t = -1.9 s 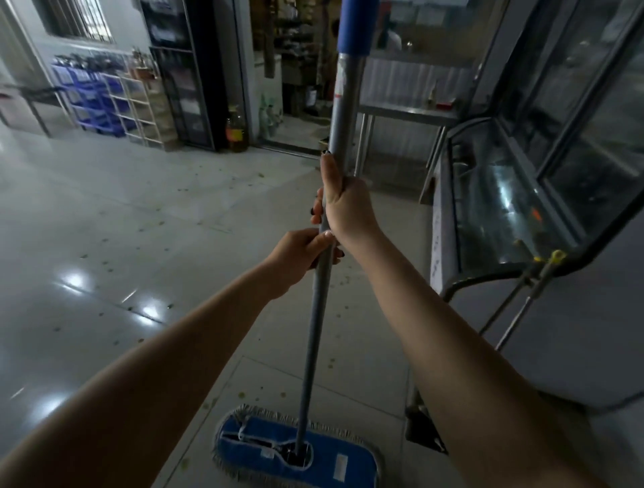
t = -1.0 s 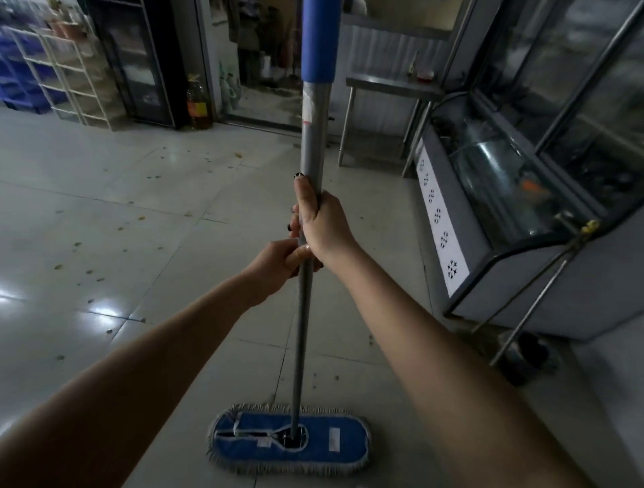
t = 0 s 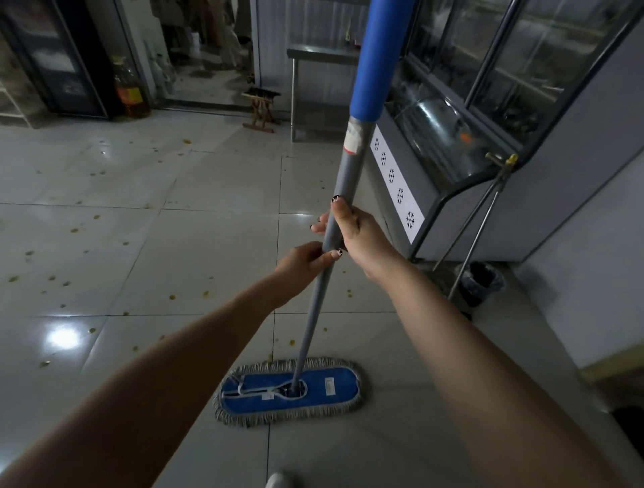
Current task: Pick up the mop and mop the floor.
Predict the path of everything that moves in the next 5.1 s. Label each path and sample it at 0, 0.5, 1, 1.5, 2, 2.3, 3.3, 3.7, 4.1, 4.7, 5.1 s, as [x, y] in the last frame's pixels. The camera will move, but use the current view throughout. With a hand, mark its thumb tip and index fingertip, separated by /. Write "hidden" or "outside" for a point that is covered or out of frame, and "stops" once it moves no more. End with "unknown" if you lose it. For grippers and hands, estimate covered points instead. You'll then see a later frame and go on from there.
blue flat mop with gray handle: [293, 389] [320, 427] [277, 421] [280, 459] outside outside outside outside outside outside [315, 478]
left hand: [340, 252]/[332, 265] [375, 304]/[369, 303] [377, 335]/[371, 323] [389, 410]/[388, 392] outside outside outside outside outside outside outside
right hand: [327, 197]/[320, 221] [395, 279]/[367, 276] [392, 326]/[367, 310] [440, 483]/[391, 421] outside outside outside outside outside outside outside

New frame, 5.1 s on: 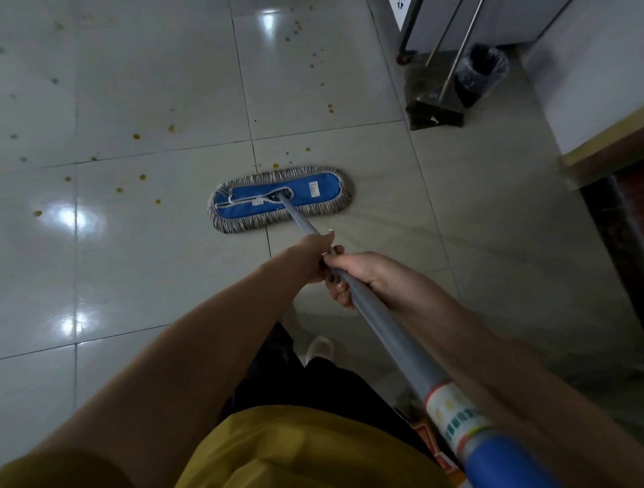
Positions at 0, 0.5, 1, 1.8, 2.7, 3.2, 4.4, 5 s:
blue flat mop with gray handle: [280, 196] [260, 150] [231, 63] [234, 48] [299, 105] [278, 27] outside outside
left hand: [335, 232]/[336, 245] [312, 192]/[313, 206] [281, 117]/[279, 129] [282, 106]/[280, 114] [348, 158]/[346, 169] [325, 83]/[323, 89] outside outside
right hand: [318, 260]/[330, 275] [293, 215]/[301, 225] [257, 126]/[263, 127] [260, 116]/[264, 115] [333, 173]/[341, 178] [306, 88]/[311, 90] outside outside

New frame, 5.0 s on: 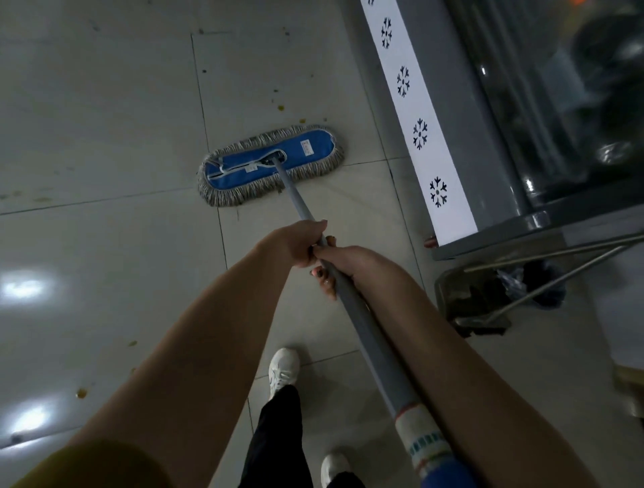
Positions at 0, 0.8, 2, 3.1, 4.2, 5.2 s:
blue flat mop with gray handle: [273, 161] [362, 283] [325, 102] outside outside outside
left hand: [329, 223]/[329, 235] [412, 346]/[405, 352] [378, 178]/[369, 189] outside outside outside
right hand: [309, 252]/[316, 270] [404, 406]/[426, 434] [356, 197]/[362, 217] outside outside outside

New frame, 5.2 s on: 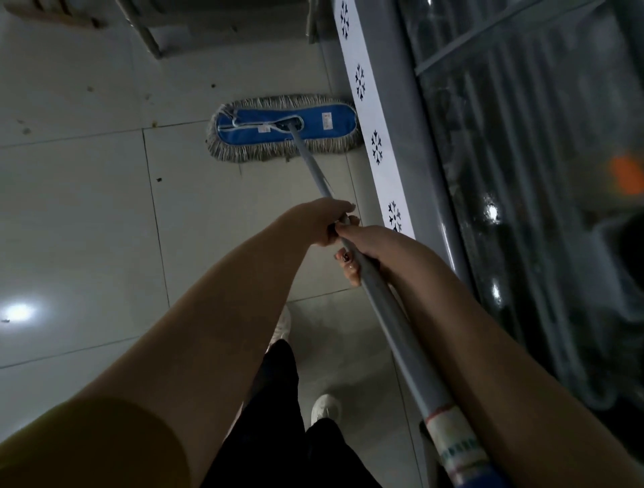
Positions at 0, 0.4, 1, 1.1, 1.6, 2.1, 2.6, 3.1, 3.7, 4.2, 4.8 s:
blue flat mop with gray handle: [288, 126] [264, 50] [261, 118] [268, 152] [297, 348] [241, 390] [147, 289] [7, 137] outside outside outside
left hand: [355, 211]/[350, 214] [332, 141]/[324, 145] [336, 208]/[333, 215] [345, 234]/[343, 243] [368, 364]/[374, 384] [339, 387]/[343, 408] [269, 302]/[268, 317] [159, 180]/[155, 187] [62, 37]/[54, 33] outside outside
right hand: [329, 228]/[337, 256] [302, 152]/[305, 174] [297, 248]/[304, 253] [310, 283]/[319, 288] [365, 450]/[381, 466] [341, 476]/outside [258, 374]/[275, 386] [143, 230]/[146, 231] [48, 59]/[39, 46] outside outside

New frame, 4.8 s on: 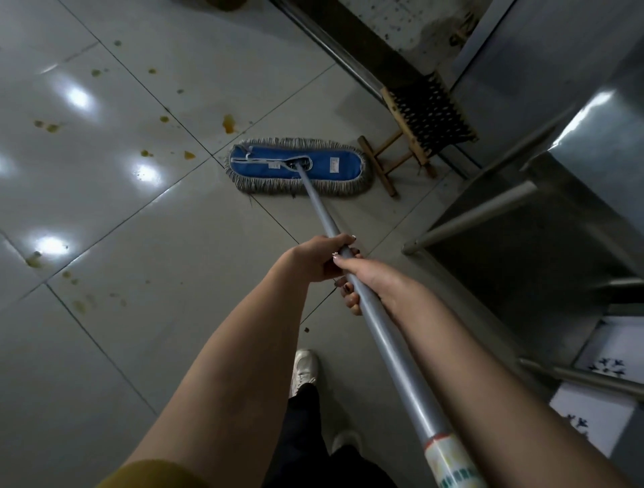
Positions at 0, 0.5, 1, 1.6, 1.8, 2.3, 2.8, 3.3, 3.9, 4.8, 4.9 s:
blue flat mop with gray handle: [298, 165] [330, 236] [434, 410] [410, 359] [377, 311] [271, 167] [207, 57] outside outside outside outside
left hand: [355, 243]/[354, 250] [396, 299]/[398, 312] [491, 417]/[504, 439] [476, 361]/[478, 375] [437, 325]/[446, 342] [347, 202]/[355, 215] [291, 100]/[301, 108] [230, 10]/[237, 13] outside outside outside
right hand: [328, 259]/[339, 284] [385, 330]/[397, 360] outside [524, 444]/[556, 480] [465, 390]/[493, 416] [348, 236]/[367, 246] [287, 118]/[303, 121] [225, 16]/[237, 15] outside outside outside

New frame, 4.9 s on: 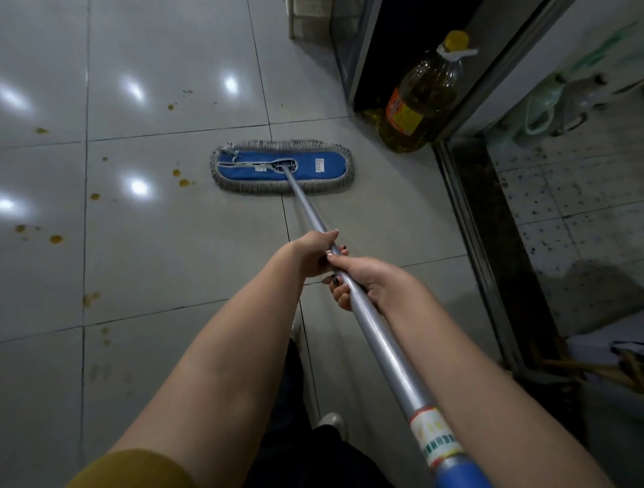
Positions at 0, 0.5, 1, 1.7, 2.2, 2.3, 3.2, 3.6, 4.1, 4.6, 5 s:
blue flat mop with gray handle: [284, 166] [296, 230] [267, 126] [263, 57] [346, 101] [360, 111] [456, 105] [484, 115] [444, 118] [352, 92] [270, 47]
left hand: [341, 232]/[342, 246] [354, 291]/[354, 302] [324, 187]/[327, 204] [322, 124]/[325, 135] [398, 141]/[408, 151] [410, 147]/[423, 156] [483, 111]/[503, 113] [505, 103]/[524, 103] [473, 110]/[489, 110] [407, 96]/[422, 96] [338, 61]/[352, 62]
right hand: [320, 258]/[329, 279] [343, 325]/[351, 357] [310, 207]/[317, 228] [302, 138]/[312, 144] [418, 167]/[427, 163] [440, 173]/[451, 167] [545, 116]/[571, 101] [569, 104]/[597, 89] [528, 113]/[555, 107] [447, 101]/[473, 96] [365, 63]/[385, 55]

